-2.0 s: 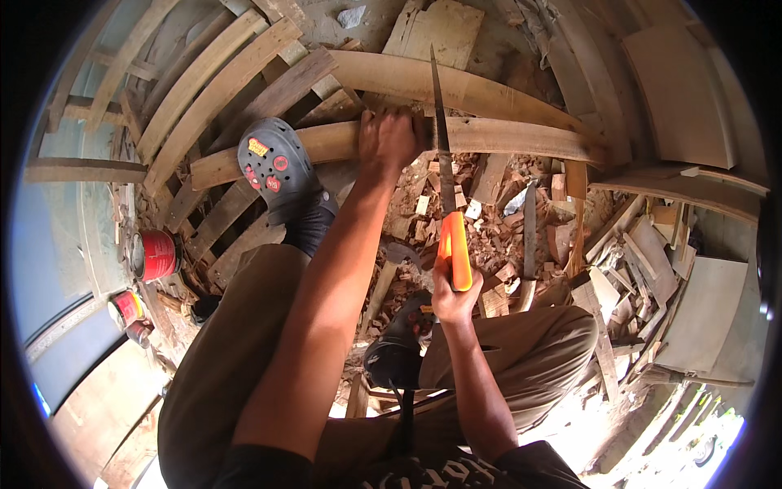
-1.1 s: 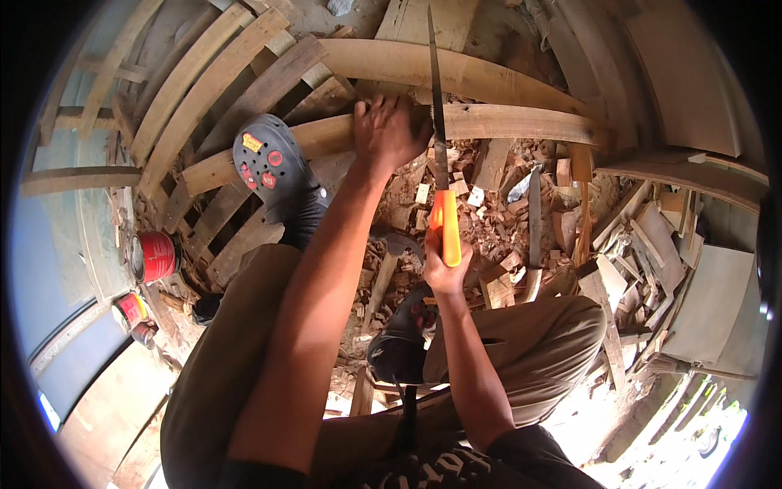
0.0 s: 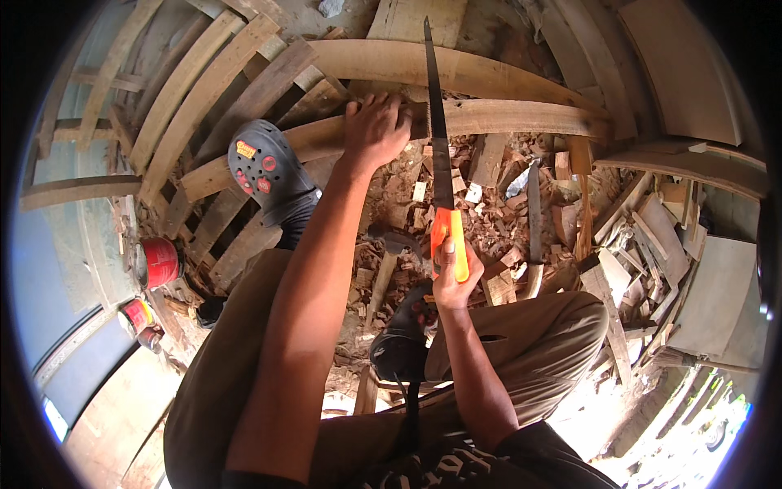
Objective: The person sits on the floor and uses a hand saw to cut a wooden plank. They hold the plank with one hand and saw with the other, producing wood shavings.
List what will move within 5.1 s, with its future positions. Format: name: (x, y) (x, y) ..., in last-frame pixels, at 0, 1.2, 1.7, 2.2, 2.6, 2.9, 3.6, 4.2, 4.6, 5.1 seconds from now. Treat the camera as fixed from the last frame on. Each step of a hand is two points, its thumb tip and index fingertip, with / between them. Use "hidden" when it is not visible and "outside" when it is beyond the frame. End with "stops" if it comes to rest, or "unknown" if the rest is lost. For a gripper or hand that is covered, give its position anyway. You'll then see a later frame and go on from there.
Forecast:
hand saw with orange handle: (444, 189) (439, 195) (442, 201) (444, 169) (444, 187) (444, 169) (442, 140) (439, 124) (447, 139) (435, 206)
long narrow wooden plank: (413, 119) (403, 119) (402, 123) (401, 120) (403, 121) (402, 121) (405, 122) (406, 124) (408, 121) (395, 119)
left hand: (407, 120)/(396, 99) (409, 133)/(393, 102) (414, 132)/(400, 98) (411, 128)/(398, 96) (424, 130)/(399, 94) (425, 126)/(402, 94) (427, 130)/(402, 97) (410, 114)/(397, 118) (405, 103)/(401, 114) (392, 105)/(387, 103)
right hand: (449, 240)/(440, 248) (442, 249)/(434, 248) (446, 252)/(435, 246) (449, 222)/(438, 228) (444, 243)/(437, 239) (455, 220)/(443, 227) (448, 199)/(440, 206) (443, 167)/(436, 188) (456, 191)/(442, 206) (424, 261)/(430, 274)

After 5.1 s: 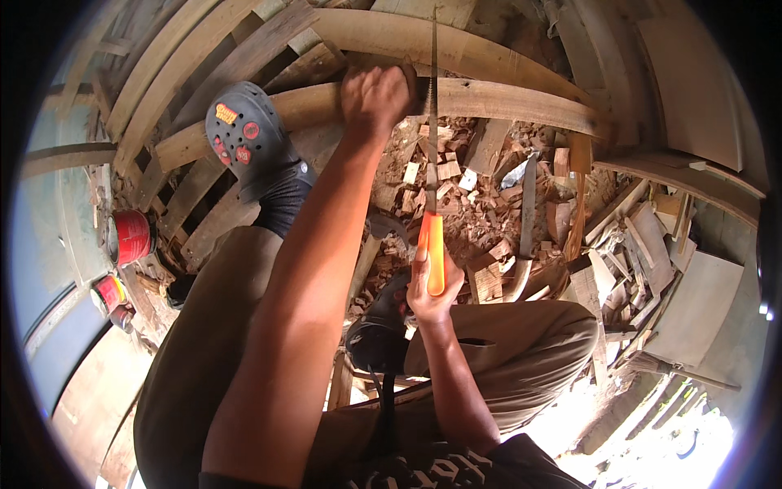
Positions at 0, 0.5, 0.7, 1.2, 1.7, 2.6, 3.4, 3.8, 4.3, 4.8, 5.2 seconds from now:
hand saw with orange handle: (431, 192) (453, 184) (449, 100) (446, 200) (451, 121) (449, 100) (444, 146) (442, 149) (441, 85) (456, 95) (490, 151)
left hand: (395, 81)/(390, 78) (410, 69)/(394, 92) (417, 67)/(403, 90) (405, 67)/(397, 85) (414, 74)/(398, 92) (423, 73)/(406, 88) (407, 66)/(391, 93) (403, 67)/(391, 82) (409, 71)/(395, 85) (404, 119)/(400, 70) (399, 124)/(401, 83)
right hand: (415, 249)/(419, 263) (454, 257)/(452, 258) (443, 175)/(440, 185) (445, 269)/(450, 243) (447, 195)/(444, 192) (430, 177)/(435, 188) (441, 229)/(441, 222) (438, 241)/(442, 232) (427, 148)/(432, 170) (459, 169)/(454, 171) (477, 231)/(473, 235)

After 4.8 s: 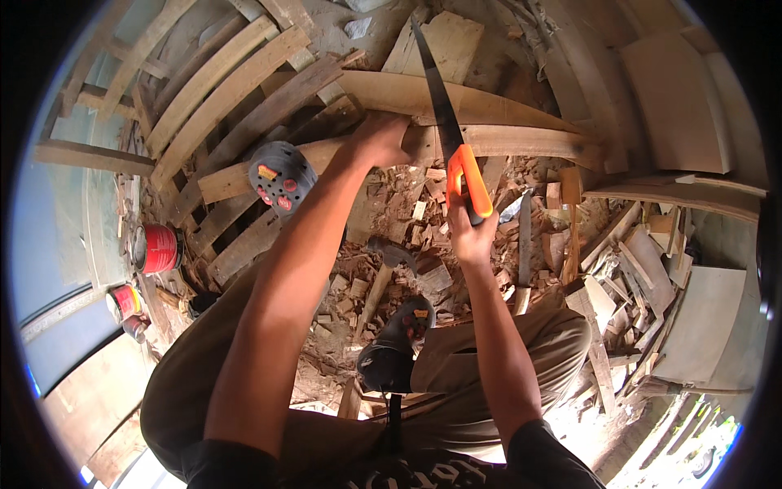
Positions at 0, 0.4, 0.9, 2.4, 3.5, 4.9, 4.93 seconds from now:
hand saw with orange handle: (452, 139) (482, 186) (464, 191) (508, 182) (462, 188) (470, 240) (465, 204)
long narrow wooden plank: (403, 144) (411, 152) (411, 150) (420, 113) (414, 142) stops
left hand: (411, 161)/(407, 119) (407, 166)/(407, 130) (406, 157)/(410, 136) (428, 139)/(416, 90) (412, 148)/(411, 117) (422, 114)/(405, 134) (423, 113)/(406, 133)
right hand: (456, 202)/(452, 205) (473, 256)/(471, 260) (459, 259)/(455, 260) (489, 265)/(486, 258) (457, 266)/(455, 261) (467, 291)/(465, 297) (466, 258)/(465, 268)

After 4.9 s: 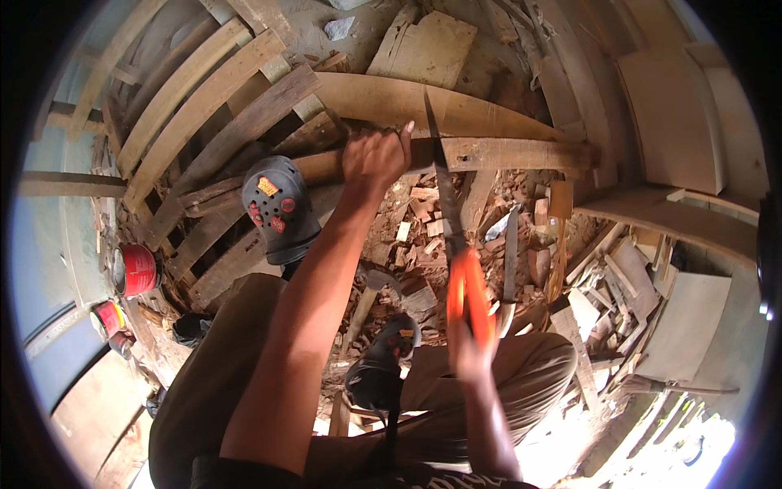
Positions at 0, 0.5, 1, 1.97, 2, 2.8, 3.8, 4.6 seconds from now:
hand saw with orange handle: (453, 232) (445, 134) (441, 148) (443, 164) (445, 163) (453, 283) (484, 247) (469, 193)
left hand: (410, 130)/(391, 149) (411, 127)/(391, 149) (408, 125)/(390, 145) (408, 146)/(394, 150) (410, 144)/(396, 149) (416, 119)/(397, 139) (403, 163)/(396, 126) (401, 162)/(400, 127)
right hand: (453, 289)/(452, 298) (437, 224)/(441, 232) (437, 214)/(439, 228) (434, 231)/(434, 246) (435, 230)/(434, 244) (442, 352)/(441, 341) (490, 323)/(485, 327) (474, 275)/(472, 265)

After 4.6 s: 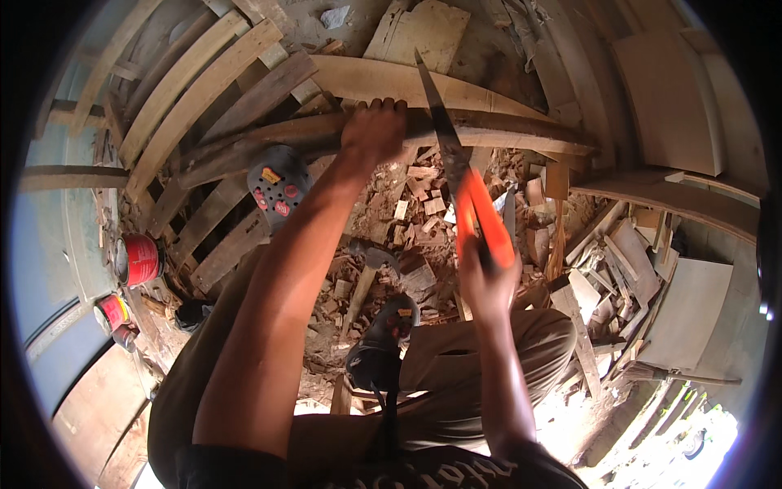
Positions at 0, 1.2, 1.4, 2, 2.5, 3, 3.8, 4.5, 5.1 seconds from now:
hand saw with orange handle: (458, 166) (450, 133) (454, 192) (450, 111) (448, 149) (453, 216) (522, 232) (469, 244) (482, 245)
left hand: (393, 142)/(390, 109) (390, 138)/(387, 112) (383, 137)/(378, 113) (400, 130)/(385, 116) (401, 129)/(383, 115) (397, 129)/(377, 118) (400, 128)/(385, 103) (409, 131)/(392, 113) (395, 102)/(374, 98)
right hand: (466, 247)/(464, 237) (455, 215)/(458, 227) (462, 268)/(463, 273) (453, 201)/(453, 209) (448, 214)/(448, 220) (450, 267)/(452, 256) (509, 317)/(504, 316) (467, 323)/(468, 319) (468, 321)/(476, 312)

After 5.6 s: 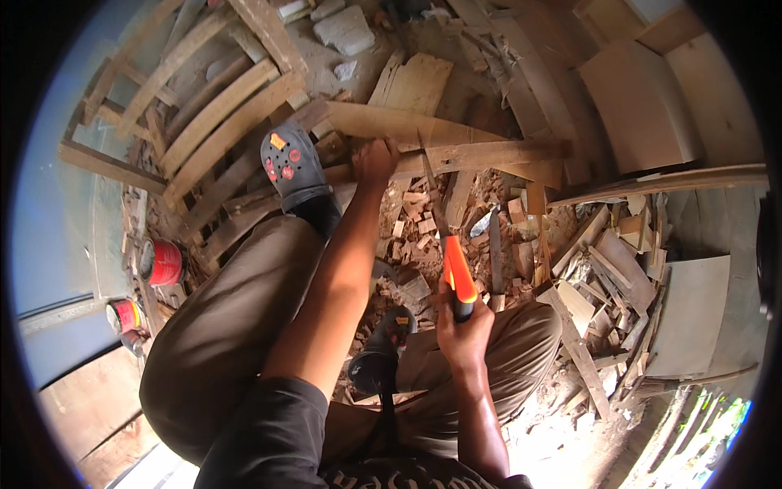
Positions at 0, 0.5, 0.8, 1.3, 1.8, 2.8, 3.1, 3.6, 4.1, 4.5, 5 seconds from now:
hand saw with orange handle: (445, 230) (430, 194) (427, 142) (435, 215) (455, 273) (429, 198) (428, 144) (429, 162) (448, 259) (418, 152) (410, 172)
left hand: (390, 139)/(383, 147) (389, 142)/(384, 160) (396, 141)/(390, 161) (391, 142)/(386, 165) (390, 140)/(384, 166) (383, 140)/(379, 155) (392, 143)/(386, 158) (394, 145)/(386, 162) (387, 144)/(377, 160) (384, 140)/(377, 157) (395, 155)/(379, 152)
right hand: (442, 291)/(447, 296) (433, 248)/(436, 255) (433, 218)/(436, 228) (434, 266)/(437, 270) (449, 315)/(453, 313) (433, 251)/(438, 258) (433, 215)/(437, 224) (438, 240)/(441, 244) (445, 305)/(450, 294) (417, 200)/(422, 204) (408, 225)/(409, 215)

